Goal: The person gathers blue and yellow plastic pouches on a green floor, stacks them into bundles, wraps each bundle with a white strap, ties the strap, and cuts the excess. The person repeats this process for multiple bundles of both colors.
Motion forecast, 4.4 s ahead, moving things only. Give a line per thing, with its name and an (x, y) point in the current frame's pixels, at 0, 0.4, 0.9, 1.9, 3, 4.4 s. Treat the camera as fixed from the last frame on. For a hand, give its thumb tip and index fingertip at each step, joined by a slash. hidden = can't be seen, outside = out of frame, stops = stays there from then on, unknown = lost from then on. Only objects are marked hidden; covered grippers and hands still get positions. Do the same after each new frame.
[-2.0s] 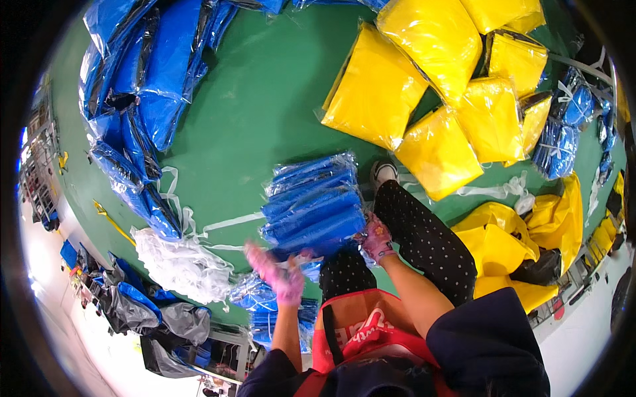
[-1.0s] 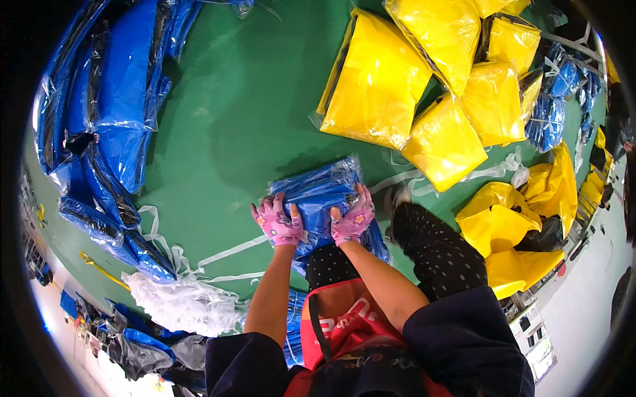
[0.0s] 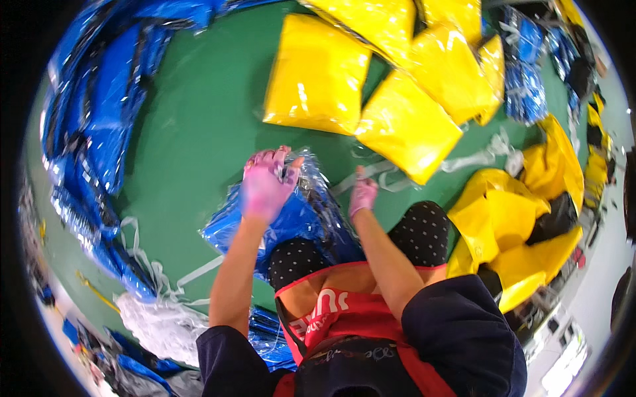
stack of blue plastic pouches: (278, 218) (264, 229) stops
white tying strap: (348, 183) (217, 251) (213, 257) (356, 230) (293, 281) (318, 271)
left hand: (292, 165)/(282, 152) (217, 240)/(224, 256) (212, 251)/(220, 247) (340, 293)/(345, 280) outside/(297, 378) (295, 341)/(301, 342)
right hand: (360, 171)/(360, 177) (355, 166)/(345, 161) (349, 164)/(343, 162) (437, 179)/(421, 192) (263, 14)/(222, 19) (245, 235)/(237, 197)

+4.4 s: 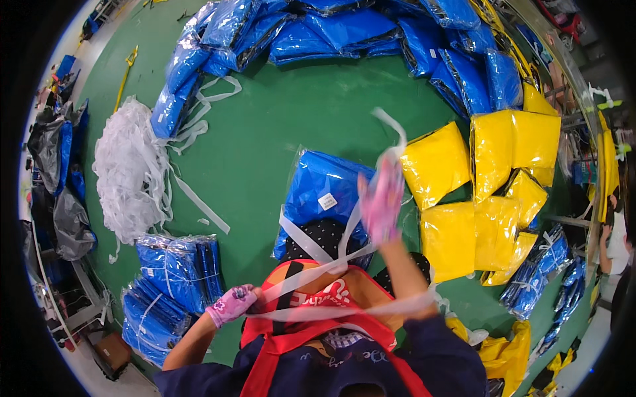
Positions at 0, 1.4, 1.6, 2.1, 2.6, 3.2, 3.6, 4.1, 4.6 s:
white tying strap: (336, 263) (328, 232) (314, 252) (320, 233) (313, 236) (286, 243) (289, 247) (302, 231) (328, 238)
left hand: (259, 295)/(258, 302) (194, 243)/(193, 266) (226, 312)/(233, 309) (303, 244)/(295, 237) (292, 217)/(295, 212) (186, 233)/(192, 241) (131, 234)/(137, 231) (292, 247)/(292, 245) (295, 283)/(299, 283)
right hand: (360, 179)/(390, 157) (479, 168)/(463, 164) (428, 103)/(416, 104) (437, 161)/(422, 161) (464, 217)/(439, 222) (476, 221)/(449, 230) (390, 200)/(365, 214) (433, 179)/(398, 189) (355, 150)/(359, 153)

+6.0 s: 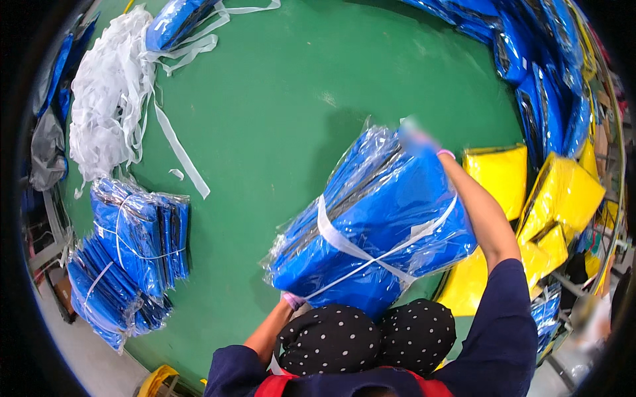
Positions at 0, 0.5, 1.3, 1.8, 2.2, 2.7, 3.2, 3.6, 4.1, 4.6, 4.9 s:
stack of blue plastic pouches: (373, 226) (402, 164) (374, 206) stops
white tying strap: (373, 260) (408, 163) (368, 217) (401, 196) (400, 206) (391, 191) (378, 196) (380, 197) (360, 186) (307, 249) (286, 239)
left hand: (307, 271)/(304, 266) (264, 183)/(262, 173) (234, 256)/(234, 250) (238, 251)/(247, 275) (376, 208)/(378, 203) (380, 169)/(368, 173) (377, 181)/(363, 181) (268, 229)/(246, 225) (319, 218)/(295, 233) (311, 227)/(305, 228) (388, 276)/(387, 256)
right hand: (399, 137)/(402, 140) (521, 179)/(509, 185) (425, 290)/(424, 278) (475, 279)/(466, 272) (391, 186)/(389, 190) (399, 180)/(396, 178) (380, 187)/(378, 192) (403, 191)/(400, 181) (376, 222)/(368, 209) (330, 213)/(315, 213) (324, 229)/(310, 225)

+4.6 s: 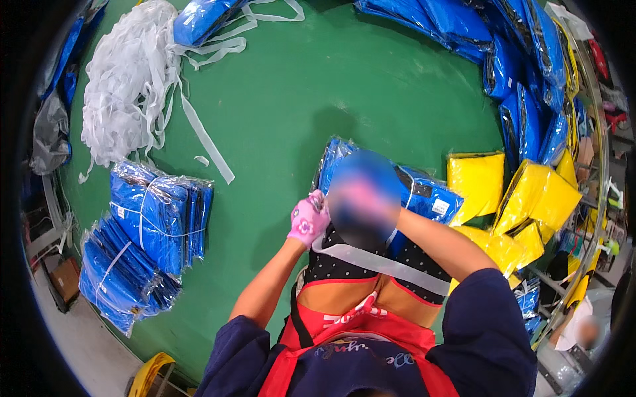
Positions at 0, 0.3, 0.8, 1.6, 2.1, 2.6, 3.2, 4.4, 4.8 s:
white tying strap: (328, 223) (318, 210) (360, 198) (356, 193) (354, 211) (333, 152) (337, 194) (342, 205) (337, 211)
left hand: (335, 205)/(329, 206) (397, 242)/(397, 228) (339, 182)/(337, 161) (334, 194)/(337, 201) (332, 193)/(329, 209) (329, 199)/(330, 192) (326, 188)/(324, 205) (341, 205)/(339, 206) (335, 208)/(329, 205)
right hand: (349, 196)/(336, 195) (348, 206)/(337, 202) (344, 217)/(336, 217) (365, 209)/(372, 207) (363, 187)/(367, 199) (306, 196)/(310, 191) (337, 215)/(334, 205) (343, 202)/(337, 195) (349, 204)/(343, 202)

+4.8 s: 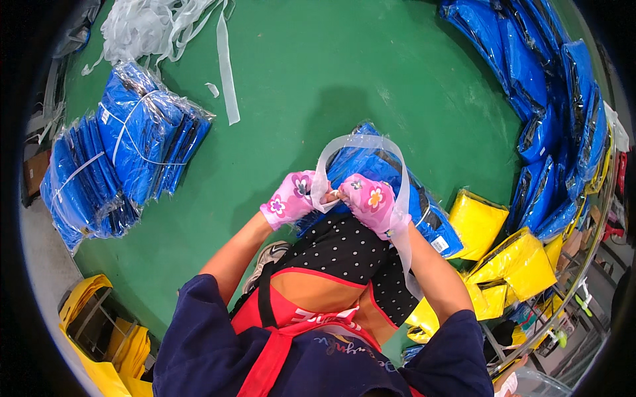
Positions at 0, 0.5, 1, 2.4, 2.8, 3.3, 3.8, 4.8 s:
white tying strap: (326, 197) (330, 188) (315, 188) (337, 140) (337, 140) (337, 140) (338, 167) (339, 177)
folded yellow plastic pouch: (459, 296) (459, 296) (459, 296) (443, 301) (508, 258) (491, 253) stops
orange thread snips: hidden hidden hidden hidden (437, 284) (435, 280) (317, 242) (280, 220)
left hand: (334, 197)/(328, 191) (325, 170)/(320, 166) (314, 150)/(306, 156) (273, 220)/(258, 217) (287, 193)/(291, 179) (303, 191)/(299, 165) (288, 220)/(281, 221) (272, 199)/(272, 207)
right hand: (349, 198)/(344, 193) (352, 204)/(343, 197) (335, 210)/(337, 211) (440, 322)/(443, 319) (456, 292)/(464, 289) (428, 273)/(430, 270) (325, 234)/(310, 244) (283, 214)/(275, 229)

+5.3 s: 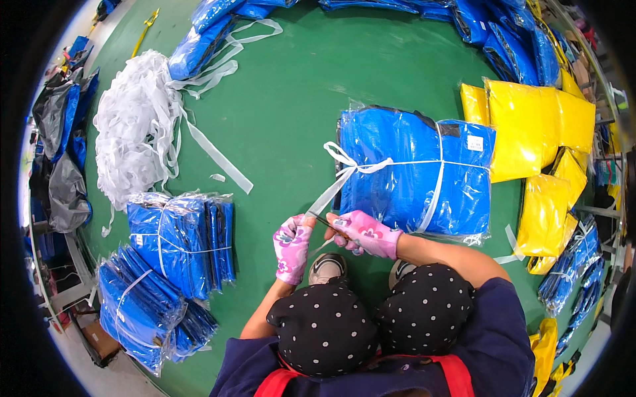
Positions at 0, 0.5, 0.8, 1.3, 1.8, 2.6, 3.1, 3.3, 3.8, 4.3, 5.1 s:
stack of blue plastic pouches: (415, 174) (415, 174) (415, 173) (428, 175) (234, 116) hidden hidden hidden hidden hidden (248, 107)
white tying strap: (355, 169) (356, 167) (438, 158) (427, 169) (231, 100) hidden hidden hidden hidden hidden hidden
orange thread snips: (328, 223) (379, 209) (362, 197) (339, 180) (320, 167) (526, 300) (462, 358) (473, 337) (520, 263) (514, 293) hidden
roll of white strap with loose tail: hidden (329, 242) (437, 252) (437, 252) (437, 252) (437, 252) (438, 266) (470, 244) (474, 232) (467, 244) (430, 271)
left hand: (310, 217)/(313, 219) (328, 250)/(325, 239) (428, 198)/(423, 164) (346, 169)/(346, 169) (151, 132)/(147, 128) (413, 173)/(415, 172) (456, 201)/(453, 199) (519, 143)/(515, 141) (523, 161)/(518, 158) (460, 77)/(449, 65) unknown
right hand: (328, 216)/(331, 239) (381, 209)/(382, 211) (469, 180)/(472, 173) (488, 189)/(480, 183) (332, 178)/(324, 178) (518, 297)/(517, 297) (461, 355)/(462, 353) (473, 340)/(472, 339) (512, 259)/(521, 259) (507, 299)/(518, 295) (510, 349)/(510, 349)

